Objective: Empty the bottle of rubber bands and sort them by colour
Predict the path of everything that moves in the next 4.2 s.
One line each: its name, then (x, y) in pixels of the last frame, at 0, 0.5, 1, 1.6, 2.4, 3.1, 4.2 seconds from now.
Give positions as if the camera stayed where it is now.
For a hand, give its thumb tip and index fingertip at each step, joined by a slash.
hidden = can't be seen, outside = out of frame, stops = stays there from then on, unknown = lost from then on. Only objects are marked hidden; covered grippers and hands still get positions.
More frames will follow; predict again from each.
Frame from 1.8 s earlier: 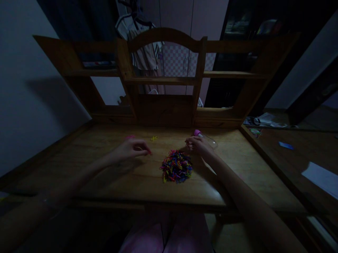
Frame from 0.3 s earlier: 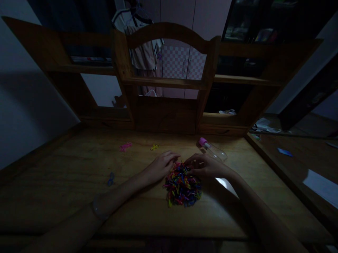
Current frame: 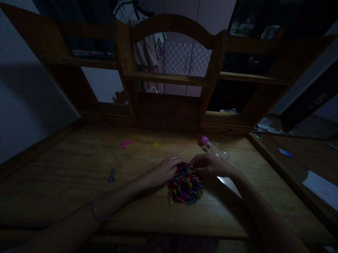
pile of multicoloured rubber bands: (185, 186) (189, 187) (199, 190) (197, 187) stops
left hand: (178, 166)/(191, 165) (182, 165)/(186, 160) (198, 164)/(201, 165) (194, 156)/(201, 162) (195, 159)/(204, 166) (194, 157)/(202, 164) (194, 157)/(200, 162)
right hand: (194, 171)/(190, 167) (190, 157)/(185, 162) (199, 157)/(200, 166) (209, 214)/(214, 172) (210, 187)/(207, 171) (209, 179)/(205, 174) (211, 182)/(210, 180)

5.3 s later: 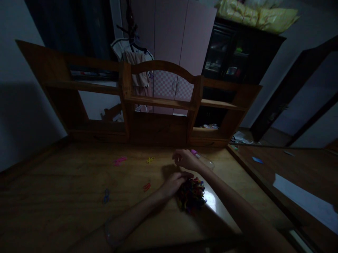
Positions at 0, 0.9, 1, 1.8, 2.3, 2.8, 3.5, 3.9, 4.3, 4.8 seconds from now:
black rubber band: (173, 158) hidden hidden (176, 165) stops
left hand: (188, 179)/(195, 177) (175, 167)/(182, 166) (176, 168)/(182, 167) (186, 175)/(189, 173) (187, 178)/(192, 178) (180, 176)/(188, 173) (196, 188)/(197, 182) (197, 192)/(195, 189) (194, 181)/(191, 180) (192, 177)/(189, 175)

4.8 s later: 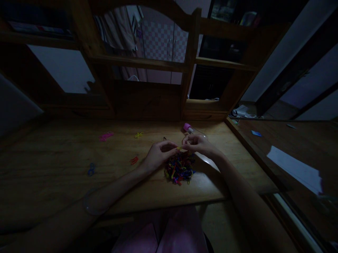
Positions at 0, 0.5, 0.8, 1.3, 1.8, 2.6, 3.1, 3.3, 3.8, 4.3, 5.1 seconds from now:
yellow rubber band: (181, 149) (179, 146) (177, 145) (140, 131) (141, 133) (143, 135) stops
left hand: (180, 150)/(178, 149) (179, 148)/(179, 143) (179, 149)/(179, 146) (142, 131)/(142, 130) (155, 130)/(155, 130) (174, 156)/(178, 153) (175, 153)/(176, 153) (175, 150)/(177, 152) (178, 157)/(178, 156) (177, 149)/(175, 150) (175, 145)/(174, 147)
right hand: (183, 148)/(184, 147) (181, 145)/(182, 145) (179, 146)/(181, 146) (183, 138)/(181, 140) (186, 136)/(184, 138) (181, 151)/(179, 150) (180, 153)/(179, 153) (180, 151)/(181, 150) (183, 144)/(184, 146) (183, 155)/(182, 152) (178, 164)/(178, 163)

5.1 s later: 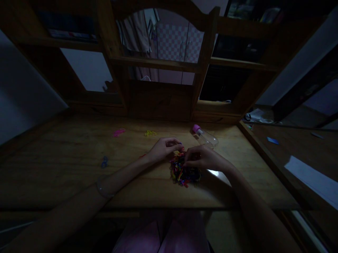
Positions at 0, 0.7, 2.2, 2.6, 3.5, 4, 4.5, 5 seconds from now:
red rubber band: hidden hidden (181, 151) (181, 151) (177, 145) (178, 145) (143, 157) (143, 157)
blue rubber band: hidden (188, 155) (185, 150) (184, 150) (187, 145) stops
left hand: (184, 146)/(182, 147) (185, 151)/(183, 151) (184, 150)/(182, 148) (183, 149)/(182, 148) (180, 140)/(179, 141) (180, 142)/(179, 142) (145, 154)/(147, 154) (171, 148)/(173, 144)
right hand: (186, 166)/(186, 165) (193, 156)/(191, 153) (189, 153)/(187, 149) (186, 153)/(185, 150) (189, 148)/(187, 147) (187, 149)/(185, 148) (190, 146)/(187, 146) (189, 146)/(185, 147)

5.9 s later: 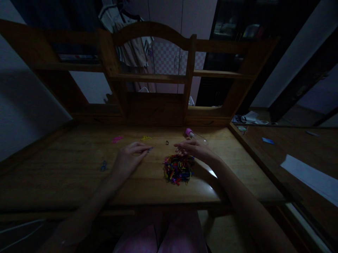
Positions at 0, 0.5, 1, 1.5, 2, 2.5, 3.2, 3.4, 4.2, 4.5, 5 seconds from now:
blue rubber band: (152, 148) (105, 164) stops
blue rubber band: hidden hidden hidden hidden hidden hidden hidden hidden hidden (193, 155) (185, 145)
left hand: (149, 150)/(152, 147) (106, 163)/(107, 162) (132, 154)/(136, 154) (174, 157)/(179, 157) (169, 154)/(174, 154) (169, 154)/(175, 154) (169, 155)/(174, 155) (169, 156)/(174, 155) (170, 156)/(175, 156) (170, 157)/(175, 157) (170, 155)/(176, 152)
right hand: (181, 144)/(176, 146) (185, 143)/(180, 144) (188, 139)/(184, 140) (184, 148)/(182, 145) (197, 164)/(192, 156) (196, 160)/(194, 159) (197, 161)/(195, 158) (196, 165)/(194, 161) (196, 158)/(193, 156) (198, 158)/(195, 157) (189, 150)/(190, 149)

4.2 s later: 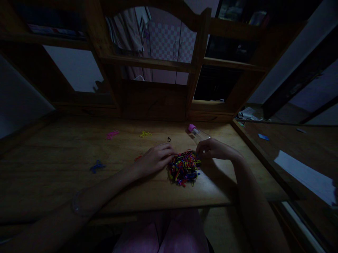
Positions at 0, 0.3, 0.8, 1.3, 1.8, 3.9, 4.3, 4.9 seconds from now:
blue rubber band: hidden (198, 155) (192, 145) (183, 155) (180, 156) (100, 162) stops
left hand: (174, 156)/(180, 156) (174, 157)/(180, 156) (174, 155)/(180, 151) (175, 161)/(185, 156) (175, 162)/(183, 159) (117, 142)/(111, 138) (175, 155)/(178, 154) (179, 155)/(182, 153)
right hand: (201, 157)/(197, 155) (203, 156)/(199, 156) (195, 149)/(195, 147) (181, 157)/(182, 153) (181, 160)/(182, 158) (195, 141)/(189, 142) (193, 154)/(190, 151) (193, 156)/(191, 154)

